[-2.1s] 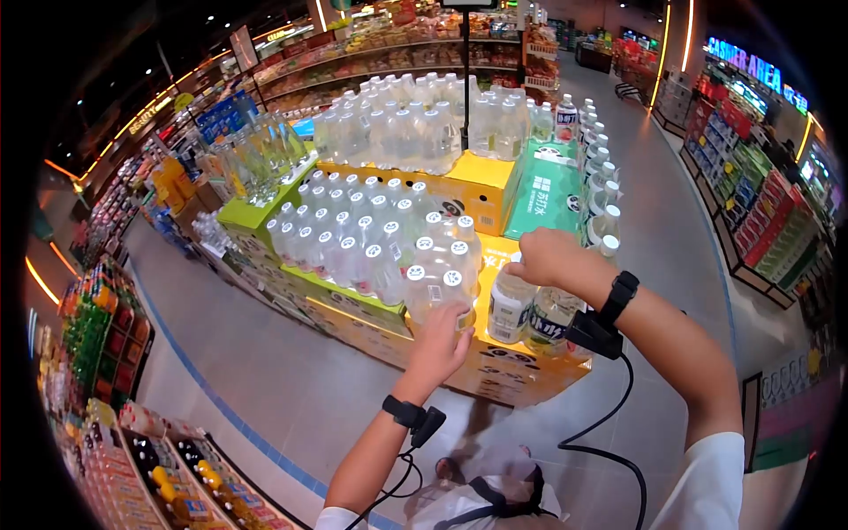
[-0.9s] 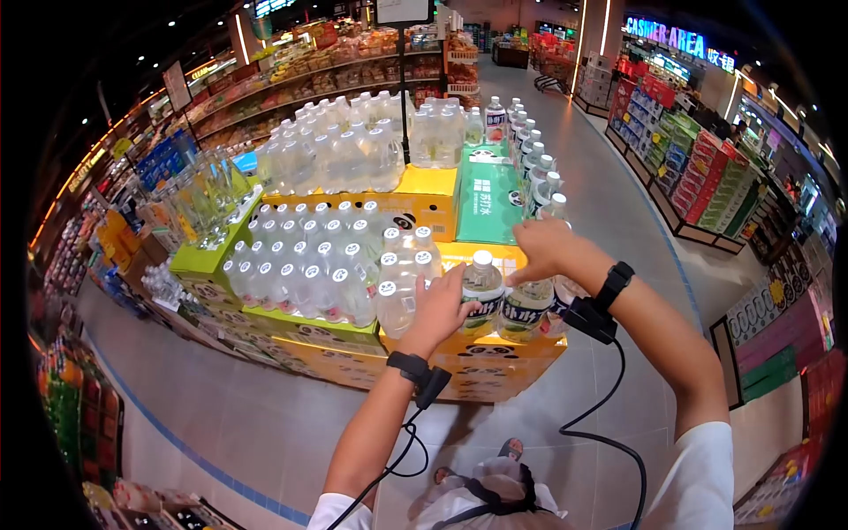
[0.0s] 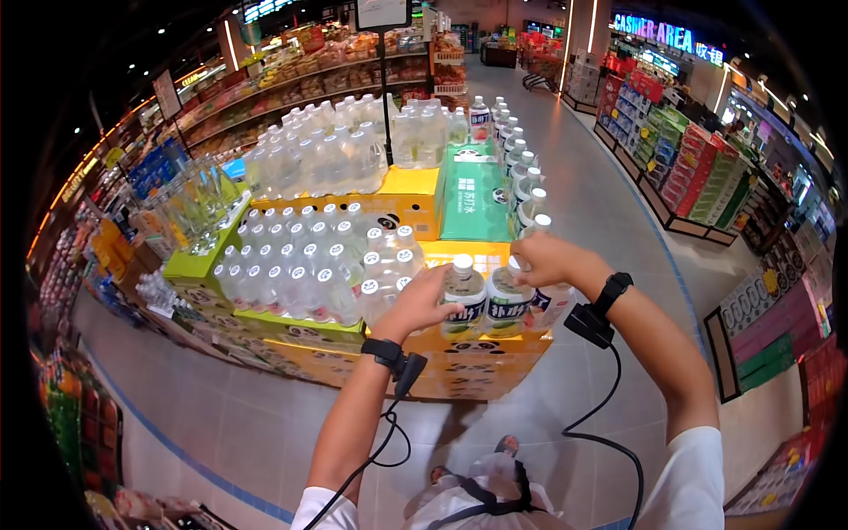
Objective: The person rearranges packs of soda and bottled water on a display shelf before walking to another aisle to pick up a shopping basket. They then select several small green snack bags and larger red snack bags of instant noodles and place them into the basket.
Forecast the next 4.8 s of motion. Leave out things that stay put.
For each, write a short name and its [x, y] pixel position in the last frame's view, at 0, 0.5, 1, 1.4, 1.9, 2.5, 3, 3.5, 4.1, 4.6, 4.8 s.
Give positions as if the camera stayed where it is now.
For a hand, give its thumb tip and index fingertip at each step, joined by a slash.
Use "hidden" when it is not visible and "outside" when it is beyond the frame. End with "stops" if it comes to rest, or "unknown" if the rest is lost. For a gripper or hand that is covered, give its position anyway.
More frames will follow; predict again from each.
left hand: [461, 308]/[449, 264] [464, 308]/[449, 263] [461, 310]/[450, 260] [485, 341]/[455, 329] [593, 302]/[592, 303] [594, 114]/[591, 115] [535, 90]/[533, 90] [464, 55]/[466, 55] [426, 84]/[425, 85] [398, 116]/[397, 117] [401, 132]/[399, 133]
right hand: [519, 283]/[523, 261] [518, 283]/[525, 264] [563, 275]/[557, 258] [643, 270]/[639, 252] [661, 234]/[658, 232] [625, 146]/[625, 145] [585, 116]/[582, 119] [534, 88]/[528, 90] [454, 67]/[453, 68] [418, 116]/[419, 117] [421, 137]/[423, 138]

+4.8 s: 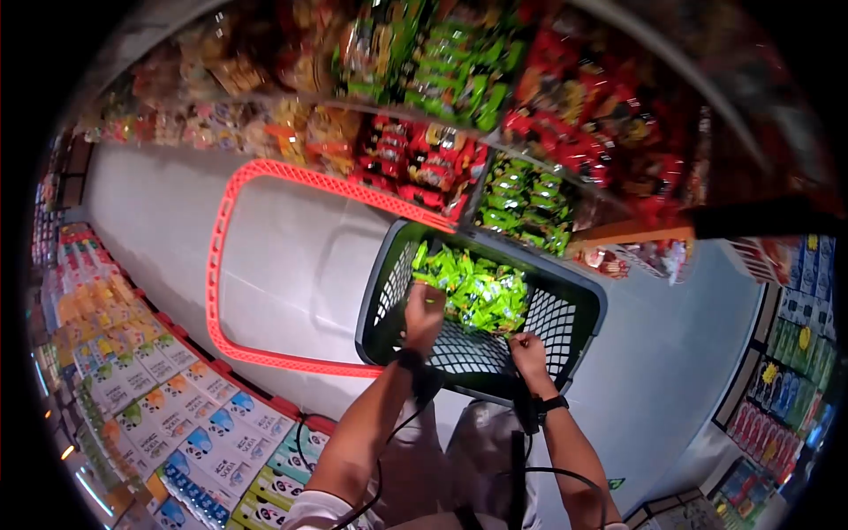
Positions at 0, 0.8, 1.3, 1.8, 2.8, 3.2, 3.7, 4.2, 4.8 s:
small green snack bag: hidden [451, 269] [486, 315] [492, 317] [504, 316] [505, 307] [472, 316] [471, 315] [519, 319]
left hand: [441, 296]/[434, 294] [451, 291]/[442, 265] [472, 302]/[476, 302] [476, 297]/[480, 300] [483, 286]/[493, 291] [477, 289]/[523, 286] [455, 301]/[475, 296] [452, 292]/[463, 290] [501, 307]/[485, 273]
right hand: [512, 338]/[514, 341] [459, 269]/[464, 275] [499, 321]/[500, 312] [506, 325]/[498, 318] [498, 335]/[514, 319] [506, 348]/[505, 324] [480, 353]/[490, 341] [484, 359]/[528, 327] [511, 345]/[532, 327]

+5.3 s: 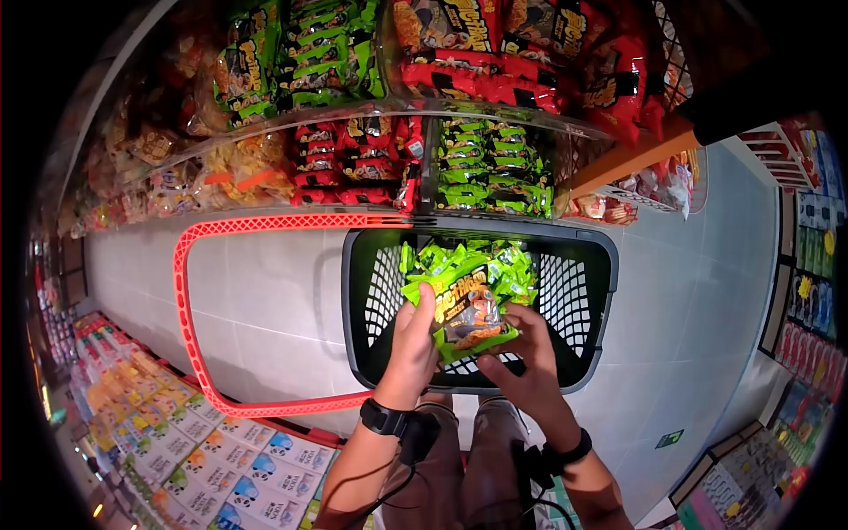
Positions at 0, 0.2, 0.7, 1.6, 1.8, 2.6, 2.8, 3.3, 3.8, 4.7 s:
small green snack bag: [466, 313] [474, 299] [482, 226] [450, 166] [453, 176] [464, 176] stops
small green snack bag: hidden hidden hidden hidden hidden [510, 189] [514, 190] [517, 199] [507, 254] [500, 280]
left hand: [422, 281]/[457, 278] [422, 271]/[464, 270] [454, 201]/[467, 223] [434, 185]/[430, 154] [442, 187]/[444, 160] [449, 184]/[453, 169] [452, 185]/[456, 162] [460, 191]/[461, 158] [485, 234]/[482, 230] [459, 289]/[477, 280]
right hand: [480, 359]/[506, 312] [488, 335]/[494, 308] [492, 254]/[501, 225] [480, 178]/[473, 157] [472, 184]/[466, 161] [539, 199]/[537, 183] [538, 203]/[539, 188] [538, 210]/[541, 196] [531, 238]/[530, 233] [511, 313]/[512, 297]

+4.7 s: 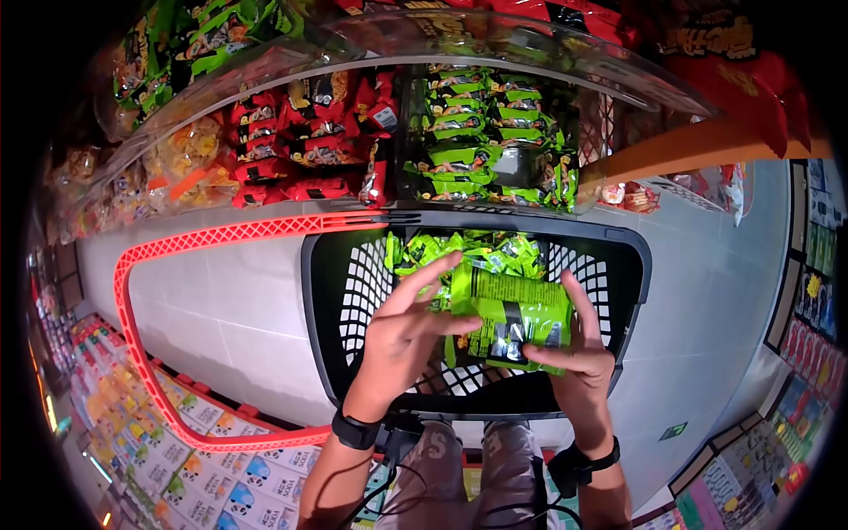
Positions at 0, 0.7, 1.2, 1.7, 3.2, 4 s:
small green snack bag: [511, 318] [513, 315] [515, 320] [515, 321] [530, 178] [513, 170]
left hand: [449, 328]/[476, 319] [446, 334]/[460, 311] [449, 332]/[471, 300] [457, 314]/[459, 305] [496, 180]/[498, 156] [486, 168]/[487, 153]
right hand: [524, 362]/[529, 350] [537, 339]/[539, 344] [552, 337]/[560, 334] [540, 340]/[554, 328] [567, 191]/[563, 170] [525, 183]/[536, 157]

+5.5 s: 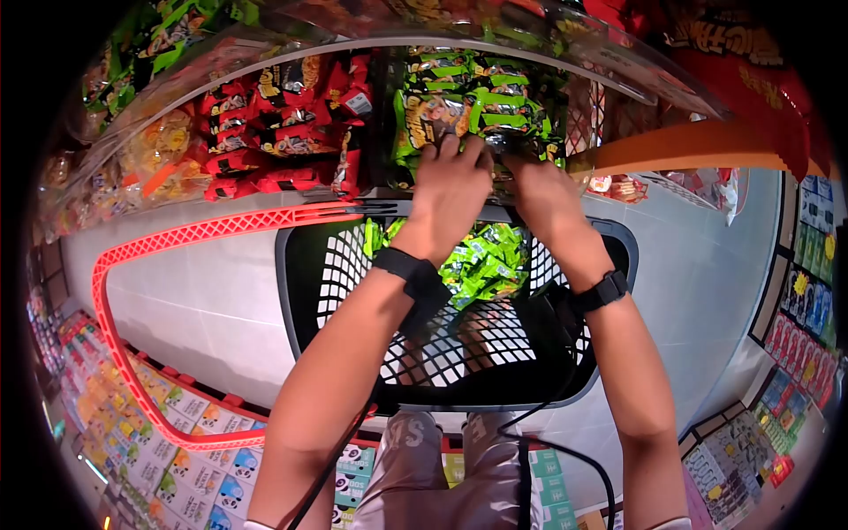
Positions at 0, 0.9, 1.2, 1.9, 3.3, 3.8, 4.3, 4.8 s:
small green snack bag: [432, 122] [488, 142] [518, 239] [536, 157] [486, 149] [485, 152] [484, 157] [489, 158]
left hand: [475, 179]/[479, 163] [459, 171]/[426, 103] [485, 227]/[470, 220] [489, 149]/[480, 125] [455, 152]/[455, 139] [466, 162]/[468, 143] [470, 145]/[468, 137] [459, 156]/[471, 145]
right hand: [520, 190]/[506, 168] [504, 176]/[505, 151] [520, 272]/[516, 237] [542, 178]/[550, 153] [513, 161]/[511, 119] [506, 169]/[507, 145] [495, 159]/[501, 150] [498, 161]/[497, 152]

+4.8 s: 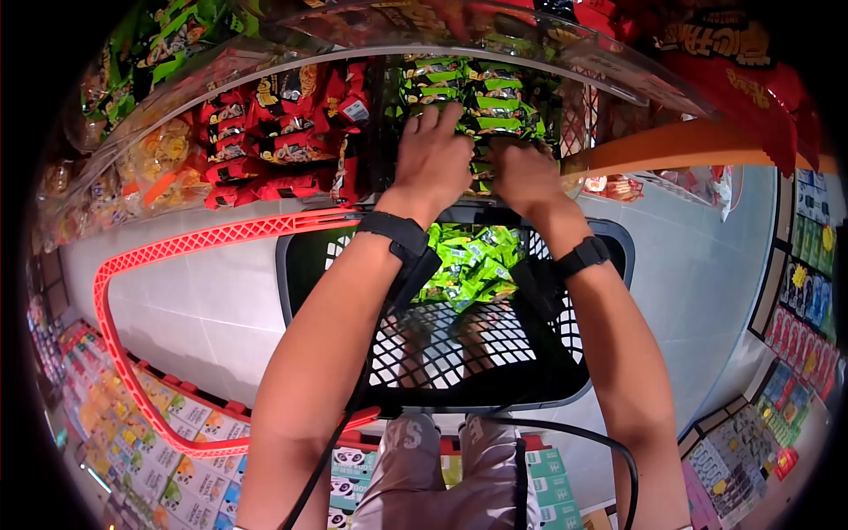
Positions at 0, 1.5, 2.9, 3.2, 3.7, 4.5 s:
small green snack bag: hidden hidden [451, 276] [437, 273] [458, 332] [461, 388]
left hand: [455, 160]/[467, 149] [435, 153]/[451, 131] [428, 301]/[423, 297] [425, 284]/[415, 278] [426, 303]/[442, 314] [427, 358]/[428, 364]
right hand: [494, 164]/[492, 155] [487, 168]/[491, 144] [442, 273]/[453, 274] [430, 286]/[451, 279] [476, 354]/[479, 339] [501, 418]/[497, 394]

